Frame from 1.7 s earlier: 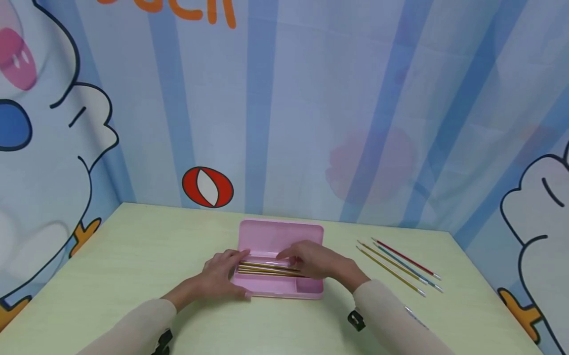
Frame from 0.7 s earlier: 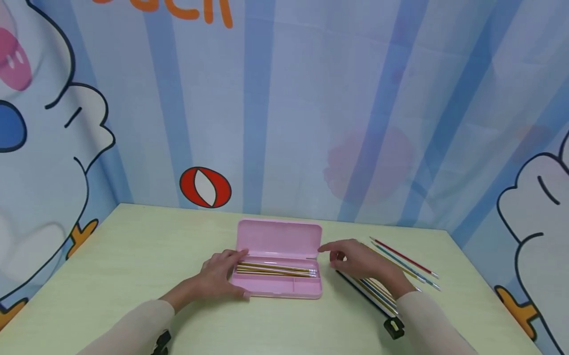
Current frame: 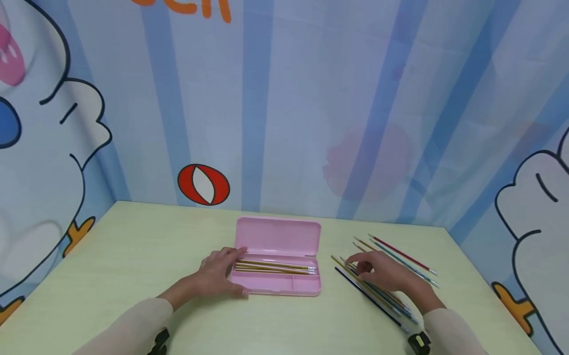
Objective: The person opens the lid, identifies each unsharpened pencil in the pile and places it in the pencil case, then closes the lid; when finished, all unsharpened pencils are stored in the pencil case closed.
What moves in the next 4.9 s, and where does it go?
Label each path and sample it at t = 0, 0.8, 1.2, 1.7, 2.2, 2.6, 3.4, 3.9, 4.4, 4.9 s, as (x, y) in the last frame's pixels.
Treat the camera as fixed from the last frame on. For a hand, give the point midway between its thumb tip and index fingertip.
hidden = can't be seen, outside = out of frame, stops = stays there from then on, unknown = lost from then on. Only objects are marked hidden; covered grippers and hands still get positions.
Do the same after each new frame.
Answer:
yellow unsharpened pencil: (365, 286) (365, 286) (365, 286) (366, 285) (364, 284) (364, 284) (363, 279) (361, 279) (357, 275) (342, 277)
right hand: (345, 263) (351, 269) (355, 270) (358, 274) (355, 271) (356, 271) (353, 270) (352, 269) (349, 265) (336, 269)

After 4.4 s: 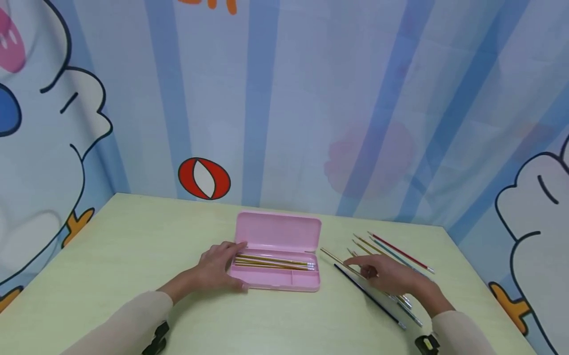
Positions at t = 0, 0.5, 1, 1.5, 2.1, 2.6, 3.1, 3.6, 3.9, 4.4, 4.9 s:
yellow unsharpened pencil: (356, 272) (341, 274) (326, 271) (307, 268) (280, 261) (277, 260) stops
right hand: (349, 263) (335, 266) (321, 263) (302, 260) (282, 254) (277, 252) (286, 248) (319, 252) (332, 259) (346, 270) (346, 268)

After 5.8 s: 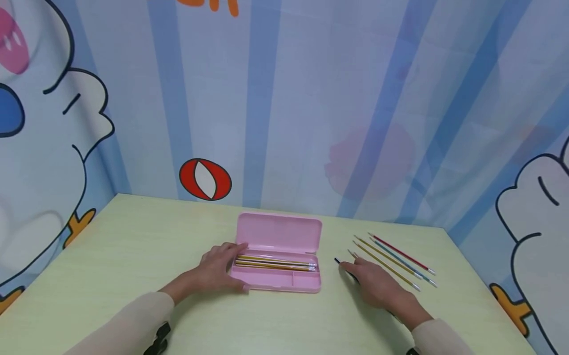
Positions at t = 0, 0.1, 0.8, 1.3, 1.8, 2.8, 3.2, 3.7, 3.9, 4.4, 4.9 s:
dark blue unsharpened pencil: (366, 289) (366, 289) (365, 290) (349, 288) (313, 269) (274, 262) (275, 263) stops
left hand: (251, 258) (251, 258) (251, 258) (251, 258) (251, 257) (251, 257) (252, 257) (250, 257) (246, 253) (254, 223) (264, 224)
right hand: (343, 265) (344, 265) (347, 271) (331, 271) (298, 258) (264, 257) (270, 248) (288, 233) (296, 229) (304, 221) (299, 228)

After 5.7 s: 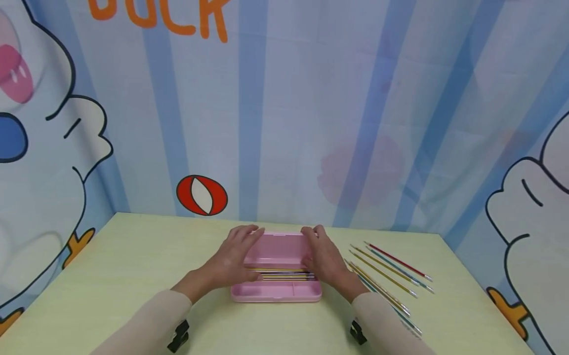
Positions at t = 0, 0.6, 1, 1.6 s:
pink pencil case with hinged lid: (276, 267) (278, 271) (278, 276) (277, 280)
left hand: (265, 247) (266, 254) (266, 262) (268, 286)
right hand: (300, 240) (302, 238) (300, 245) (292, 274)

